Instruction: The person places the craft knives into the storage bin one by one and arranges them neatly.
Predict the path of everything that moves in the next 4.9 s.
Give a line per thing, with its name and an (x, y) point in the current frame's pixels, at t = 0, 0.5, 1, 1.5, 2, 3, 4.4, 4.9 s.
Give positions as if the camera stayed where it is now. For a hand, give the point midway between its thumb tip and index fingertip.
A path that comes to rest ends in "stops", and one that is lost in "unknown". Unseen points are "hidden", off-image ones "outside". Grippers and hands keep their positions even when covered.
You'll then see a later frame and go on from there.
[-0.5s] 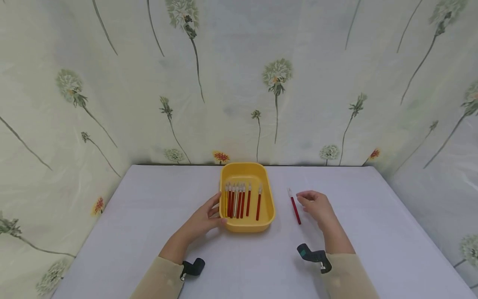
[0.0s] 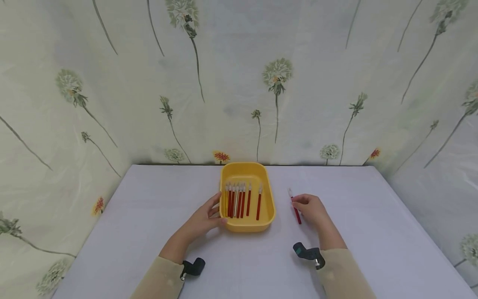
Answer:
red craft knife with clear cap: (295, 207) (297, 207) (297, 207) (298, 205) (286, 195) (247, 198) (251, 201) (254, 202)
right hand: (300, 201) (301, 203) (302, 203) (302, 198) (291, 187) (254, 189) (256, 190) (257, 186)

